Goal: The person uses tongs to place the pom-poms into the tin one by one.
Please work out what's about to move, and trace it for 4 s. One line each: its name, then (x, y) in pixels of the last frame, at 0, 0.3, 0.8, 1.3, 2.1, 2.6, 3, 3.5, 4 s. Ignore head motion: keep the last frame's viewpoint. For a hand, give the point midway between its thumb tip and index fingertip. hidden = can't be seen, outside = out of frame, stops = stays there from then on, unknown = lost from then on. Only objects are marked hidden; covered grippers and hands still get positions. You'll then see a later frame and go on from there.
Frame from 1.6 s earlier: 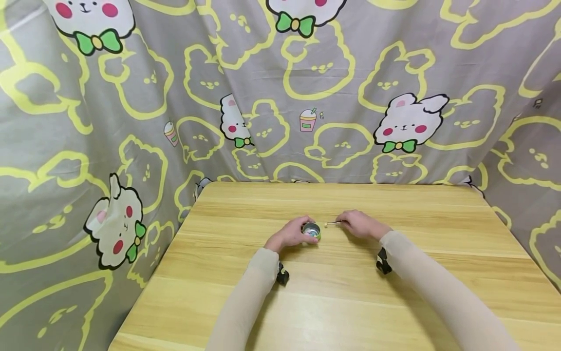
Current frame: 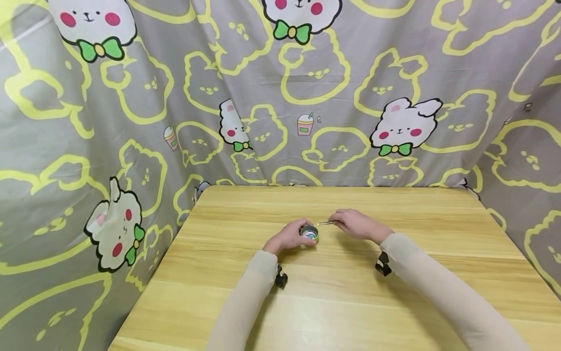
small metal tongs: (330, 222) (325, 224) (327, 225) (324, 225) (321, 226) (322, 227) (321, 227) (334, 216) (360, 224)
right hand: (332, 224) (327, 225) (328, 227) (325, 227) (323, 229) (324, 229) (323, 229) (336, 218) (363, 227)

